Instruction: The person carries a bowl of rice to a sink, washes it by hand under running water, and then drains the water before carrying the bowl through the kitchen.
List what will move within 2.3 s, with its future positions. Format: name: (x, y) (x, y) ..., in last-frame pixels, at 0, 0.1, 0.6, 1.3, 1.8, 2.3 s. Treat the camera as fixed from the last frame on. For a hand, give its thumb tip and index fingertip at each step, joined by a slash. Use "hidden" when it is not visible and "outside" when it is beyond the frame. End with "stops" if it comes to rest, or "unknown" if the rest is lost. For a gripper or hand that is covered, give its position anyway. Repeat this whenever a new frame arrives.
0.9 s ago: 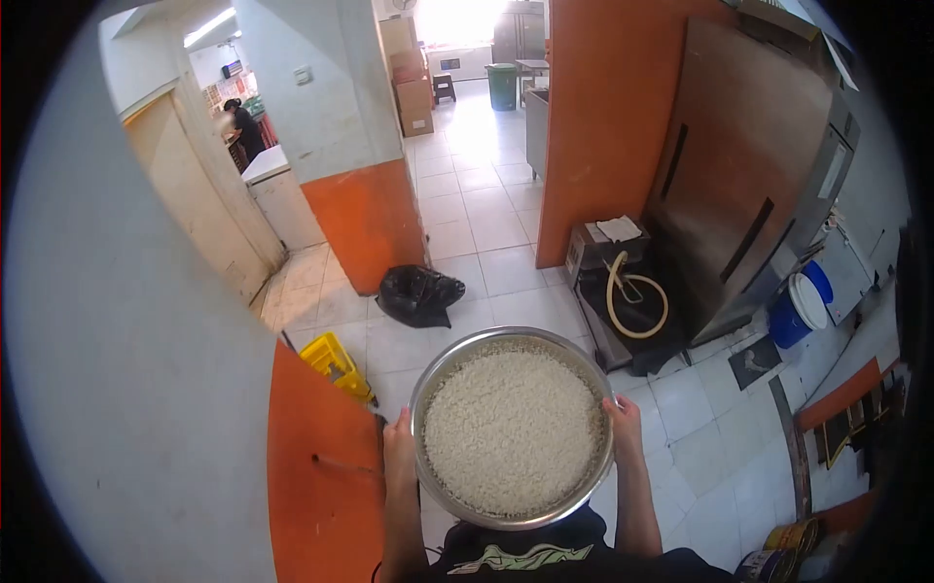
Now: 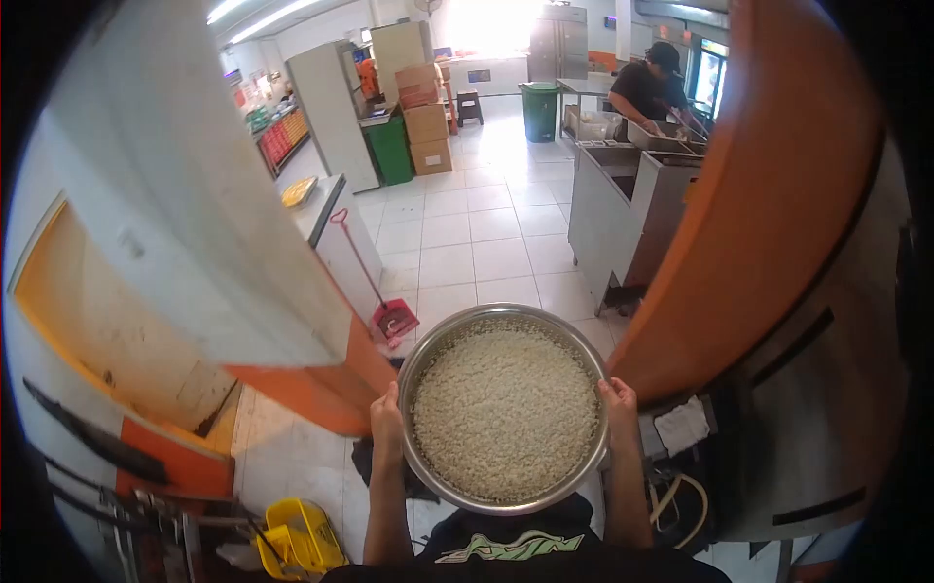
left hand: (390, 382)/(412, 385) (392, 376)/(411, 380) (394, 375)/(416, 377) (410, 357)/(433, 362) (458, 340)/(470, 355) (483, 331)/(494, 346)
right hand: (599, 379)/(595, 381) (598, 386)/(594, 386) (596, 388)/(592, 386) (604, 419)/(601, 417) (570, 482)/(573, 476) (528, 488)/(531, 486)

